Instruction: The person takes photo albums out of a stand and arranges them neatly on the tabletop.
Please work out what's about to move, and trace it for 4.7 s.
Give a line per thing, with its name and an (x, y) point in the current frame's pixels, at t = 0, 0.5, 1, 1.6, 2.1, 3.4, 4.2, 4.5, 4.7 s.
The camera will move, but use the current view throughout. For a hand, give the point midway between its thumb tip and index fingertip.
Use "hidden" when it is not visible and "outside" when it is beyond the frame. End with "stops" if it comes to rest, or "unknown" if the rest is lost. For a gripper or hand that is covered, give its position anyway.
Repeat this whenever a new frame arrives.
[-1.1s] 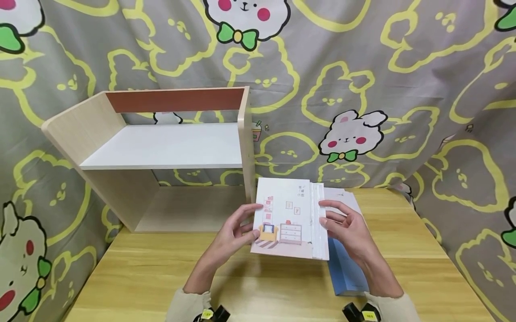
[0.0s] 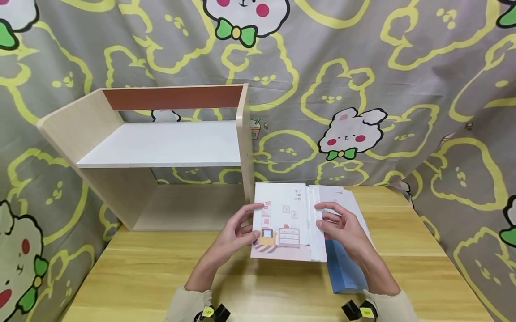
pink and white photo album with room illustration: (289, 222) (290, 229) (292, 236) (292, 242) (291, 248) (291, 257) (293, 260) stops
left hand: (262, 221) (264, 228) (265, 234) (265, 240) (265, 246) (268, 257) (270, 260) stops
right hand: (317, 216) (318, 223) (319, 229) (318, 235) (316, 240) (315, 249) (316, 253) stops

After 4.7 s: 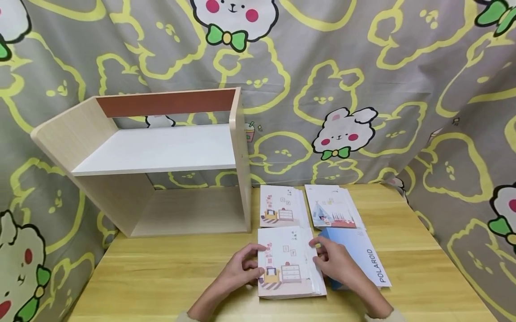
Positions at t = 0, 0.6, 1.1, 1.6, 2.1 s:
left hand: (266, 262) (266, 261) (266, 262) (263, 259) (250, 246)
right hand: (313, 254) (313, 256) (313, 257) (314, 253) (319, 234)

